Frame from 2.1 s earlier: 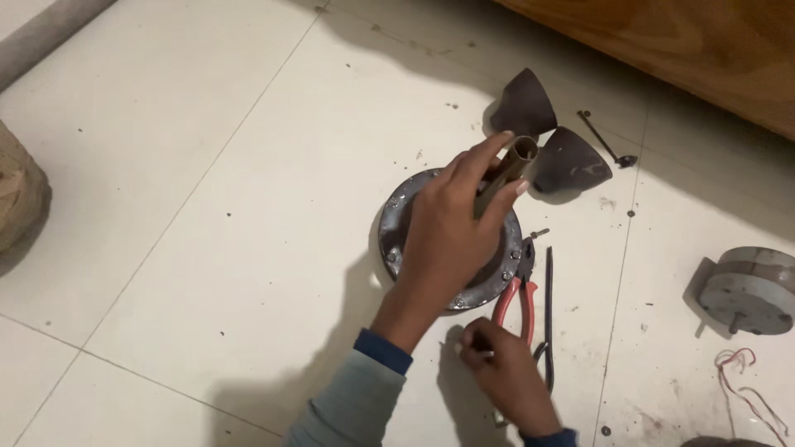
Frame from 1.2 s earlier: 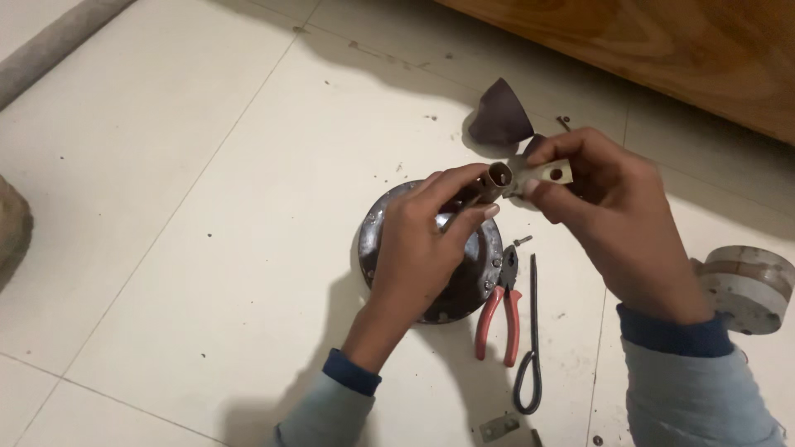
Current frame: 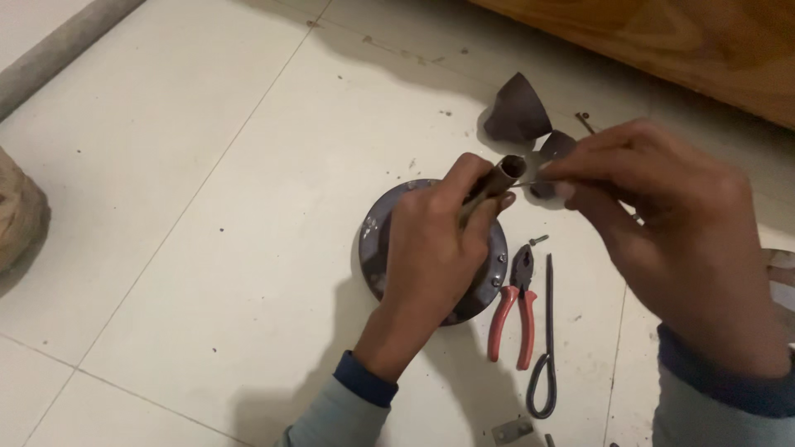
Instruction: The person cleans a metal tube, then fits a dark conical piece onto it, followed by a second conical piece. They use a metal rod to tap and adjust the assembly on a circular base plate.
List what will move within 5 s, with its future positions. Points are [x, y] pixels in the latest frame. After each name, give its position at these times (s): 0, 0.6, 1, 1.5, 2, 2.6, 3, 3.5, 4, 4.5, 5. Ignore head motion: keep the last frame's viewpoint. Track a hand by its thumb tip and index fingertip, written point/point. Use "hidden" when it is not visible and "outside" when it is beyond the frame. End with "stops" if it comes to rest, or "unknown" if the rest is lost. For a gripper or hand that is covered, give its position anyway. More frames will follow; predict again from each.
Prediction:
metal tube: [496, 185] [503, 187] [503, 187] [503, 178] [504, 170] [515, 167] [507, 164] [504, 165] [500, 169] [500, 172] [507, 173]
flat metal bracket with holes: [534, 181] [532, 180] [531, 179] [533, 168] [532, 161] [549, 153] [540, 149] [534, 155] stops
metal bolt: [550, 441] [550, 441] [550, 441] [550, 441] [550, 441] [550, 441] [547, 395] [543, 355] [543, 178] [528, 175] [526, 180]
left hand: [495, 196]/[490, 182] [497, 202]/[513, 159] [505, 200]/[516, 159] [520, 181]/[512, 161] [518, 177]/[513, 149] [524, 174]/[516, 145] [521, 168]/[510, 148] [514, 175]/[499, 154] [512, 179]/[499, 162] [505, 181]/[494, 158] [502, 190]/[495, 154]
right hand: [569, 192]/[558, 169] [546, 180]/[551, 155] [544, 177]/[547, 155] [548, 171]/[553, 145] [546, 164]/[549, 137] [589, 235]/[606, 191] [546, 425]/[560, 420] [558, 333]/[548, 333] [537, 195]/[543, 176] [526, 188]/[533, 177] [515, 198]/[533, 201]

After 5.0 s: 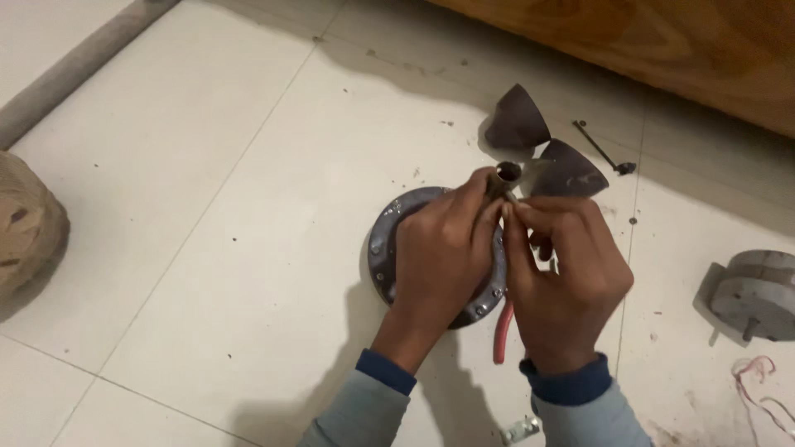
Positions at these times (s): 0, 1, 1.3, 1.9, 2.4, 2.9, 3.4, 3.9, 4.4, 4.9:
metal tube: [498, 186] [505, 205] [506, 212] [505, 217] [504, 218] [504, 212] [497, 210] [501, 208] [502, 206] [493, 210]
flat metal bracket with holes: [528, 173] [528, 210] [531, 208] [527, 216] [525, 218] [525, 210] [516, 209] [516, 210] [520, 211] hidden
metal bolt: [511, 197] [529, 214] [536, 220] [530, 224] [530, 225] [525, 218] [521, 221] [518, 207] [521, 206] [514, 207]
left hand: [495, 202]/[487, 168] [509, 210]/[510, 182] [512, 219]/[516, 180] [509, 227]/[515, 187] [505, 227]/[514, 189] [503, 221]/[509, 185] [493, 221]/[500, 184] [497, 222]/[502, 188] [499, 221]/[498, 190] [488, 223]/[492, 193]
right hand: [506, 210]/[523, 213] [527, 237]/[535, 213] [529, 242]/[546, 225] [523, 242]/[541, 228] [529, 239]/[542, 226] [523, 229]/[537, 178] [514, 227]/[518, 180] [509, 219]/[523, 183] [516, 223]/[536, 168] [504, 221]/[526, 213]

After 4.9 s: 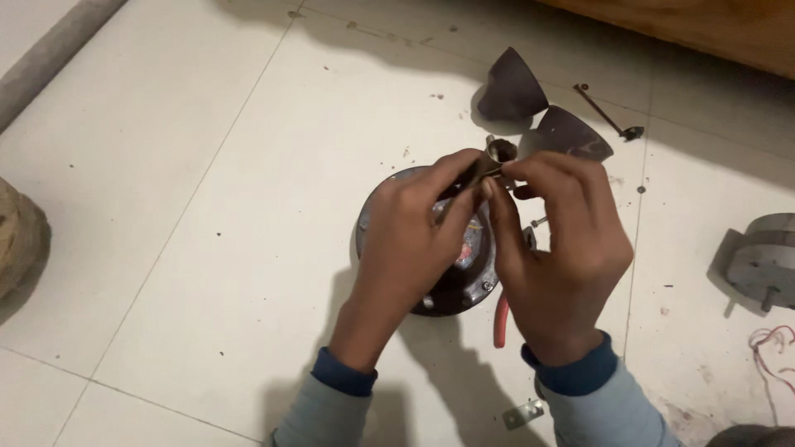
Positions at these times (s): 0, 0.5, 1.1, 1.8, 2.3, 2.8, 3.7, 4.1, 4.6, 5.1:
metal tube: [481, 170] [470, 164] [447, 176] [500, 195] [526, 158] [555, 162] [574, 168] [578, 160] [570, 167] [567, 164]
flat metal bracket with holes: hidden hidden [488, 158] [548, 179] [558, 177] [566, 175] [582, 181] [566, 171] [546, 159] [546, 159]
metal bolt: [493, 154] [478, 148] [451, 167] [511, 189] [531, 181] [567, 174] [580, 195] [593, 206] [634, 196] [644, 131]
left hand: [476, 186]/[478, 151] [472, 177]/[466, 144] [449, 185]/[441, 160] [493, 210]/[526, 146] [526, 158]/[543, 145] [559, 180]/[560, 141] [575, 197]/[567, 191] [559, 183]/[548, 179] [541, 175]/[532, 168] [547, 152]/[545, 155]
right hand: [493, 181]/[516, 168] [483, 176]/[497, 165] [457, 198]/[467, 183] [516, 217]/[542, 200] [532, 195]/[558, 176] [575, 191]/[597, 176] [592, 209]/[613, 203] [600, 230]/[623, 236] [672, 208]/[689, 192] [678, 131]/[685, 115]

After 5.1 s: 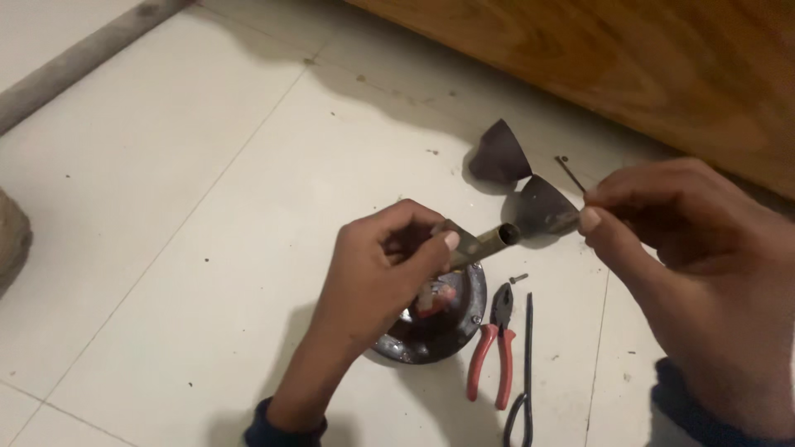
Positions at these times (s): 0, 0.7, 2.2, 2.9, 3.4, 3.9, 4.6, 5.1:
metal tube: [482, 247] [478, 242] [491, 233] [491, 238] [495, 246] [479, 225] hidden hidden
flat metal bracket with holes: [460, 238] [450, 209] [424, 247] [438, 252] hidden hidden hidden hidden
metal bolt: [568, 219] hidden [549, 315] stops
dark conical cover: [547, 205] [547, 205] [572, 237] [632, 164] [600, 172] [623, 190] [499, 225] [492, 236]
left hand: [460, 232]/[460, 233] [441, 209]/[441, 215] [448, 252]/[452, 234] [452, 271]/[463, 237] [474, 269]/[470, 243] [465, 254]/[461, 234] [414, 192]/[439, 226] [417, 198]/[452, 223]
right hand: [599, 226]/[606, 209] [535, 219]/[535, 196] [652, 251]/[609, 211] [641, 234]/[655, 213] [640, 235]/[645, 203] [700, 202]/[654, 203] [547, 207]/[509, 200] [594, 193]/[537, 205]

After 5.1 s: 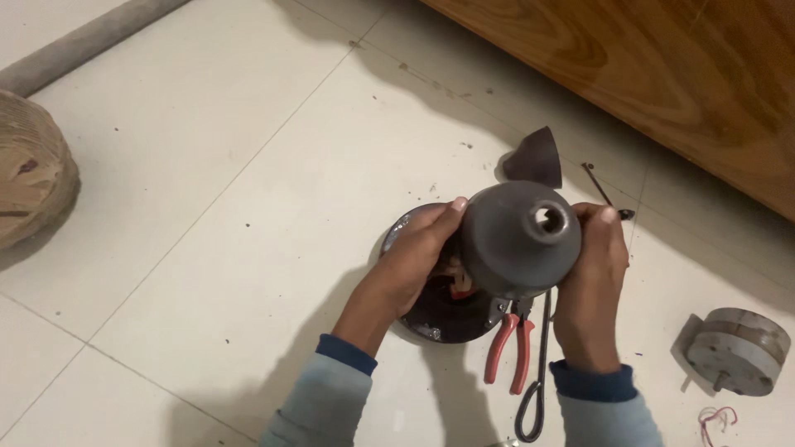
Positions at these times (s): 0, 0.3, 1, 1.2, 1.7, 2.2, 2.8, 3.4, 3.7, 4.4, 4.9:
dark conical cover: [522, 237] [521, 230] [519, 225] [519, 227] [513, 226] [497, 241] [508, 230] [514, 229] [521, 228] [712, 323] [606, 334]
left hand: [458, 199]/[484, 222] [454, 197]/[480, 220] [459, 190]/[491, 199] [447, 185]/[479, 196] [439, 200]/[480, 242] [450, 215]/[478, 233] [488, 267]/[481, 240] [492, 269]/[489, 246] [490, 265]/[488, 257] [511, 262]/[504, 240] [504, 262]/[498, 234]
right hand: [614, 208]/[561, 213] [619, 205]/[561, 206] [558, 209]/[550, 177] [548, 200]/[538, 174] [505, 239]/[535, 185] [524, 231]/[528, 192] [531, 221]/[541, 187] [530, 219]/[553, 190] [564, 211]/[559, 187] [698, 313]/[656, 287] [546, 334]/[556, 300]

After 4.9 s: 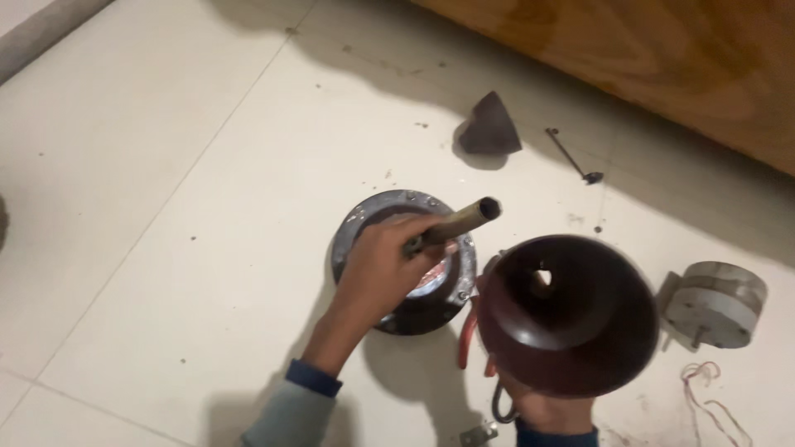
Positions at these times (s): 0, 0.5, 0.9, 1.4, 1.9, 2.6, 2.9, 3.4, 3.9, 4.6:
metal tube: [456, 223] [422, 229] [432, 232] [453, 226] hidden hidden hidden hidden hidden hidden
dark conical cover: [566, 315] [543, 323] [530, 335] [584, 294] [473, 245] [479, 223] [468, 225] [474, 215] [459, 216] [443, 220]
left hand: [453, 249]/[448, 219] [452, 241]/[441, 222] [459, 245]/[448, 216] [469, 240]/[459, 215] [459, 254]/[453, 222] [444, 245]/[456, 234] [441, 244]/[451, 232] [439, 251]/[448, 245] [432, 259]/[435, 256] [422, 261]/[429, 255]
right hand: [504, 320]/[516, 283] [537, 323]/[520, 295] [564, 306]/[535, 280] [671, 280]/[644, 251] [503, 230]/[516, 189] [513, 213]/[529, 176] [503, 209]/[511, 171] [487, 245]/[496, 175] [461, 252]/[482, 170] [454, 241]/[465, 171]

